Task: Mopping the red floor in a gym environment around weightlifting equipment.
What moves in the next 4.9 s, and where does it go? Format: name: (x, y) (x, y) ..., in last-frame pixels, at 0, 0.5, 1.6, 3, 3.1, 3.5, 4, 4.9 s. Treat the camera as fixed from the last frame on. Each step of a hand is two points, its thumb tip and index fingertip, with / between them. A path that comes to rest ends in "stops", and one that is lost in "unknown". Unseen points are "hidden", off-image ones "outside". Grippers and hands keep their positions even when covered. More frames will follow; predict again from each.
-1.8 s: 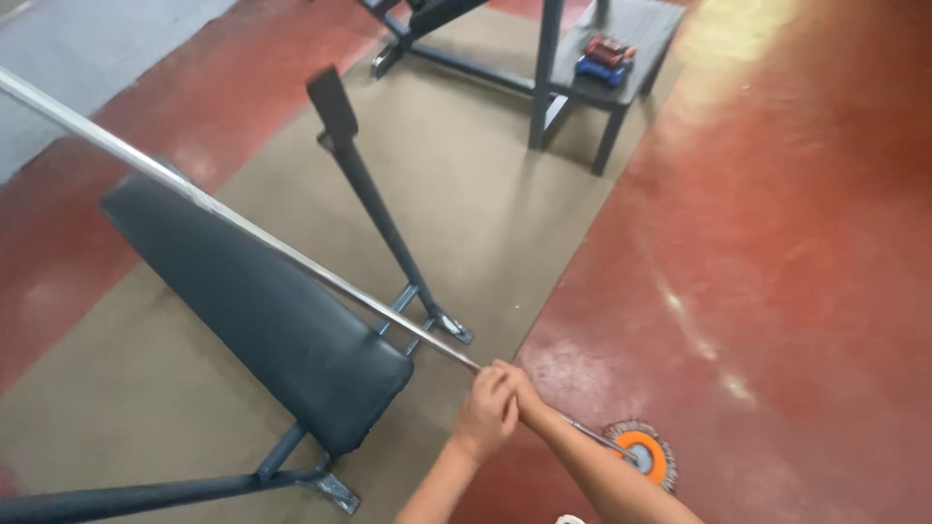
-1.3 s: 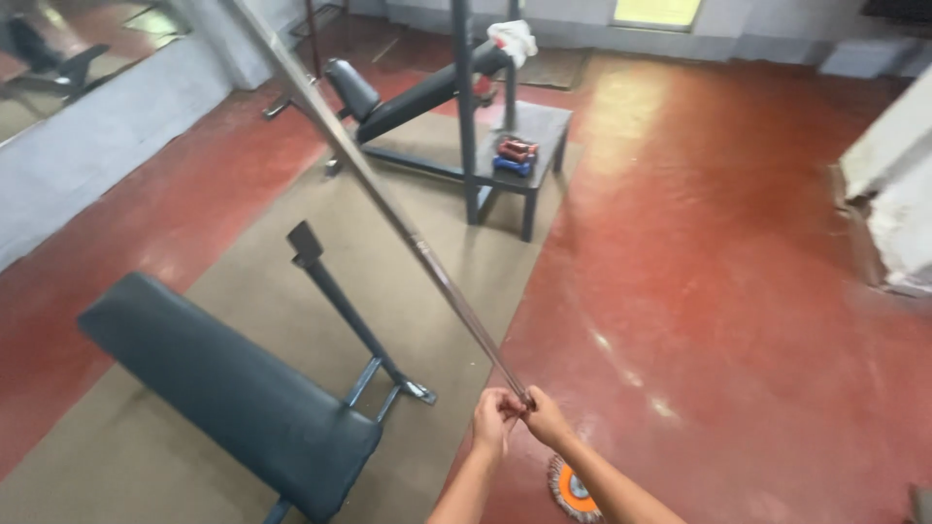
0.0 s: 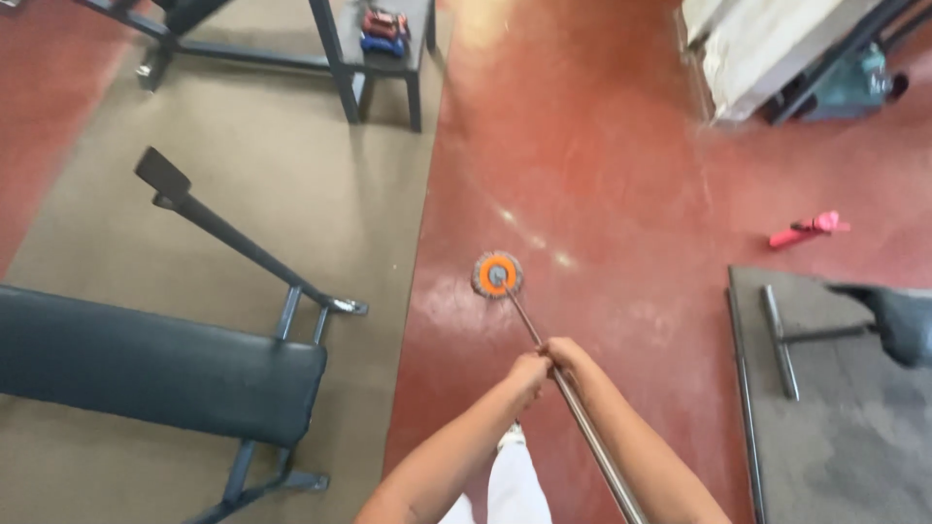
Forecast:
orange round-head mop with metal handle: (497, 274) (486, 260) (492, 64) outside outside outside outside outside
left hand: (550, 359)/(551, 360) (519, 332)/(531, 338) (519, 134)/(523, 138) outside outside outside outside outside
right hand: (535, 345)/(535, 353) (521, 346)/(515, 351) (518, 118)/(511, 122) outside outside outside outside outside

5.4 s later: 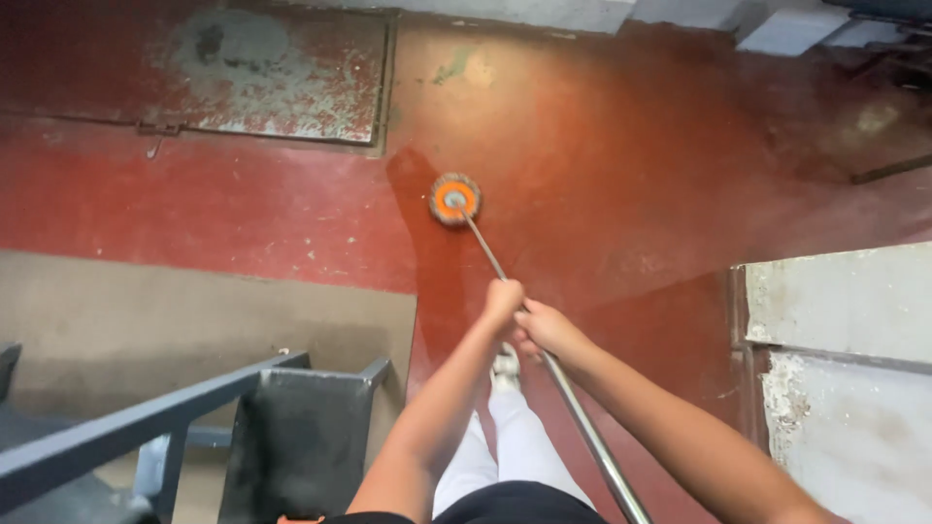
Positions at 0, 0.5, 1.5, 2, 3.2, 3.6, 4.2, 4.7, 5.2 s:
orange round-head mop with metal handle: (454, 199) (438, 111) (435, 74) (470, 180) (462, 106) (520, 264) (539, 167) (556, 197) (707, 327)
left hand: (519, 292)/(524, 298) (495, 187)/(479, 178) (484, 179)/(465, 167) (528, 299)/(518, 292) (510, 210)/(490, 193) (570, 373)/(555, 351) (567, 255)/(548, 239) (589, 286)/(570, 263) (732, 425)/(706, 396)
right hand: (517, 314)/(509, 315) (495, 213)/(493, 216) (484, 193)/(485, 198) (535, 324)/(533, 325) (508, 224)/(511, 218) (592, 448)/(588, 431) (574, 298)/(576, 282) (620, 327)/(622, 315) (777, 496)/(774, 474)

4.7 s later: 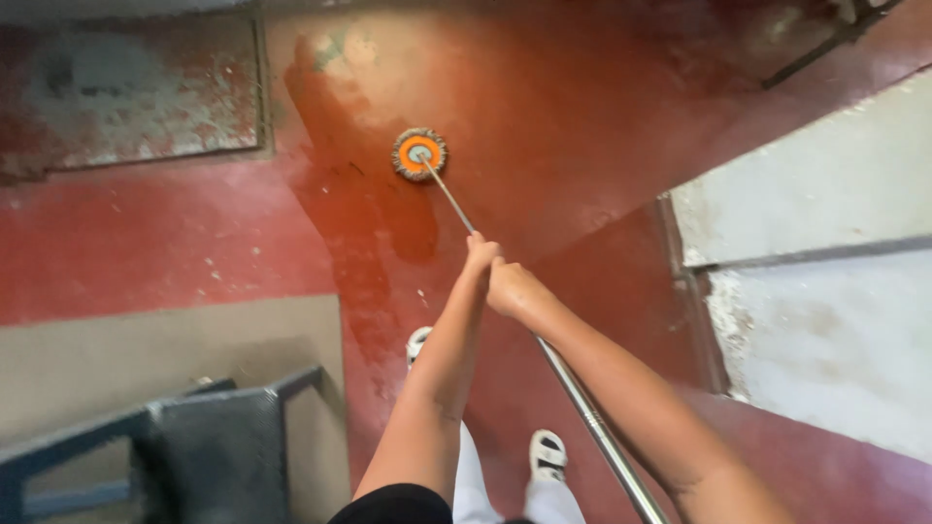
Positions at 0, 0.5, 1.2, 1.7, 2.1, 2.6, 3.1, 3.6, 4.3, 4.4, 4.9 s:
orange round-head mop with metal handle: (419, 154) (601, 258) (362, 301) (498, 328) (650, 369) (651, 264) (643, 127) (654, 174) (709, 380) (715, 359) (693, 188)
left hand: (493, 243)/(471, 225) (656, 355)/(629, 331) (419, 375)/(412, 372) (566, 401)/(551, 382) (684, 471)/(650, 433) (668, 364)/(643, 344) (655, 226)/(638, 216) (672, 281)/(647, 257) (729, 462)/(699, 435) (724, 443)/(701, 413) (702, 287)/(680, 263)
right hand: (494, 278)/(502, 264) (685, 419)/(684, 397) (419, 457)/(426, 434) (590, 499)/(592, 485) outside (716, 429)/(715, 392) (696, 258)/(696, 244) (709, 318)/(709, 300) outside outside/(802, 519) (765, 331)/(763, 298)

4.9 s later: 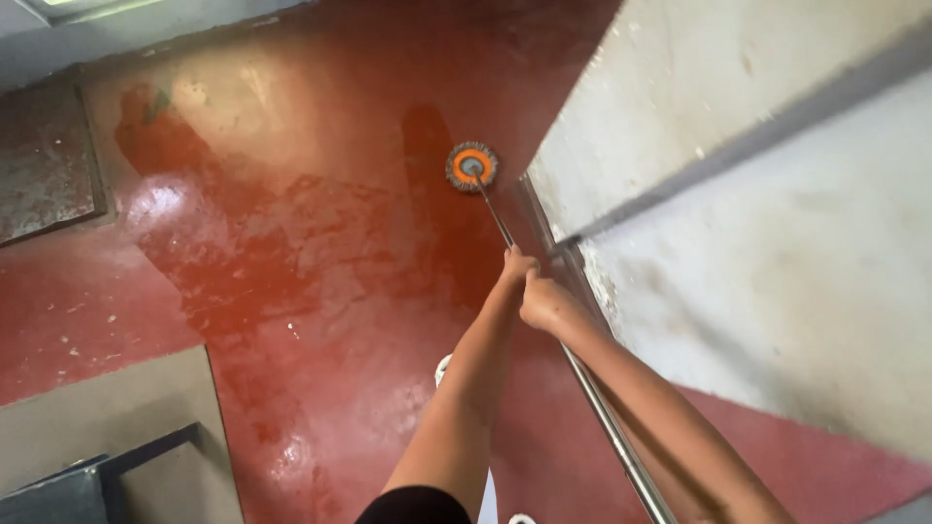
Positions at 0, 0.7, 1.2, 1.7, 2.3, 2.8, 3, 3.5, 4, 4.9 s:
orange round-head mop with metal handle: (472, 166) (332, 181) (139, 303) outside outside outside outside outside outside outside
left hand: (532, 263)/(513, 242) (424, 238)/(419, 235) (290, 300)/(282, 299) (147, 299)/(139, 301) outside/(6, 269) outside outside outside outside outside
right hand: (533, 301)/(538, 267) (437, 275)/(433, 253) (282, 347)/(274, 319) (60, 345)/(71, 313) outside outside outside outside outside outside

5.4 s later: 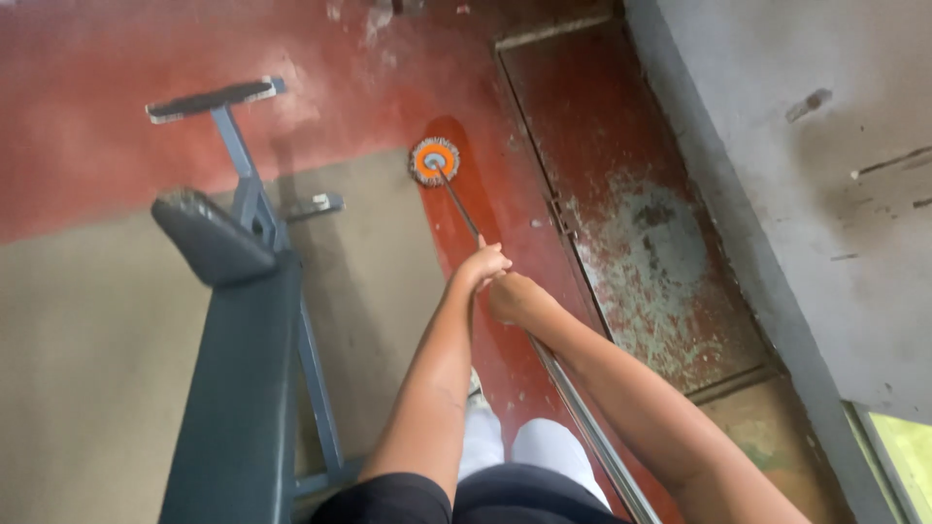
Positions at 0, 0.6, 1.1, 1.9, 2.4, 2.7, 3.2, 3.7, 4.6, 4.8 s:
orange round-head mop with metal handle: (434, 160) (403, 78) (396, 27) (448, 137) (490, 195) (479, 138) (475, 81) (518, 187) (469, 32) (463, 16)
left hand: (511, 261)/(498, 241) (469, 187)/(460, 183) (453, 133)/(454, 133) (506, 243)/(499, 237) (542, 276)/(528, 267) (538, 229)/(528, 229) (523, 184)/(506, 183) (582, 277)/(570, 271) (528, 129)/(520, 120) (528, 117)/(508, 105)
right hand: (503, 309)/(505, 310) (465, 210)/(472, 213) (445, 146)/(451, 150) (508, 277)/(517, 261) (548, 349)/(550, 353) (548, 278)/(555, 282) (535, 209)/(542, 213) (620, 331)/(621, 323) (541, 137)/(546, 135) (524, 107)/(530, 106)

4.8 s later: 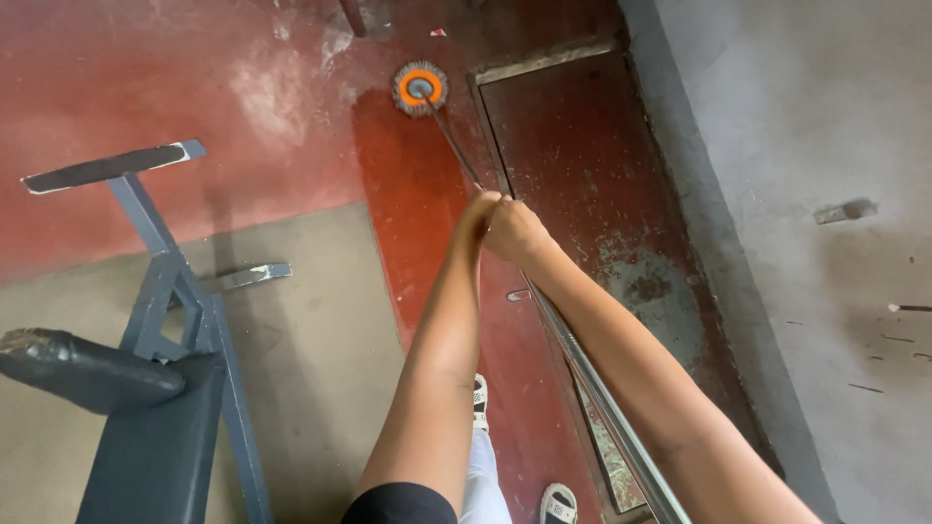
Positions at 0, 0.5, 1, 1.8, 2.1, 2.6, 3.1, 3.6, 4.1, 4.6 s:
orange round-head mop with metal handle: (419, 89) (460, 156) (522, 346) (503, 254) (497, 237) (504, 188) (505, 102) (497, 87) (474, 42) outside
left hand: (503, 204)/(480, 182) (526, 253)/(499, 230) (587, 437)/(556, 409) (546, 372)/(556, 374) (556, 351)/(539, 331) (573, 310)/(551, 280) (582, 203)/(533, 166) (576, 207)/(525, 177) (552, 151)/(522, 132) (501, 83)/(495, 81)
right hand: (491, 231)/(501, 223) (531, 308)/(539, 293) (606, 511)/(616, 490) (580, 423)/(587, 410) (592, 427)/(591, 413) (603, 384)/(601, 384) (607, 257)/(601, 252) (604, 248)/(602, 246) (578, 172)/(577, 178) (507, 75)/(511, 78)

